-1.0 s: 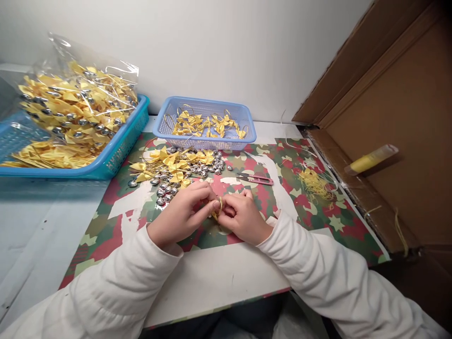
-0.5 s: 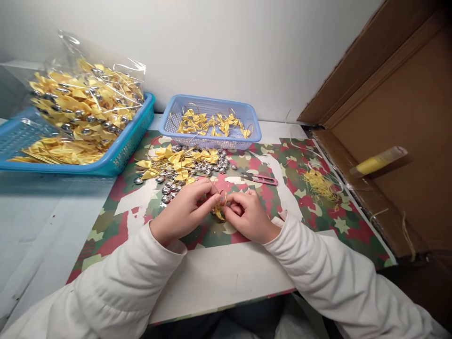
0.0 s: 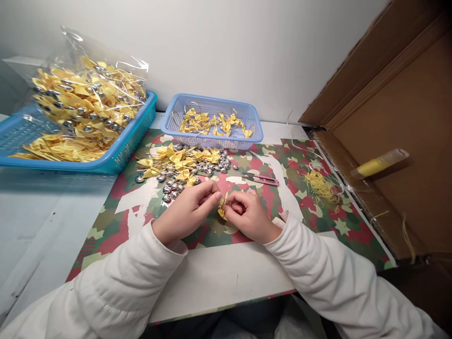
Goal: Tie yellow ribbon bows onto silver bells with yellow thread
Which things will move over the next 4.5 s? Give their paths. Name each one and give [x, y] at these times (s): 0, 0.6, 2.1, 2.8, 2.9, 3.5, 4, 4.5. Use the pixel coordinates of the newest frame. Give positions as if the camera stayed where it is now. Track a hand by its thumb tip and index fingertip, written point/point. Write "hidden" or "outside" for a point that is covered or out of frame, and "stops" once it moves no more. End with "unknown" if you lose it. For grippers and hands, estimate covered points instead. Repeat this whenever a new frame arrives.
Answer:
yellow ribbon bow with silver bell: [222, 210] [228, 206] [223, 207] [225, 207] [225, 207] [224, 208] [224, 208] [229, 203]
pink thread snips: [261, 179] [261, 179] [247, 203] [244, 203] [244, 203] [244, 204] [255, 179] [255, 181]
left hand: [222, 194]/[211, 207] [220, 205]/[200, 215] [218, 190]/[199, 205] [219, 191]/[199, 205] [219, 191]/[198, 205] [220, 191]/[200, 205] [207, 182]/[202, 191] [220, 213]/[223, 204]
right hand: [226, 207]/[229, 214] [235, 209]/[237, 213] [242, 207]/[253, 205] [239, 205]/[250, 202] [239, 206]/[249, 203] [236, 206]/[249, 207] [250, 181]/[258, 182] [230, 196]/[236, 206]

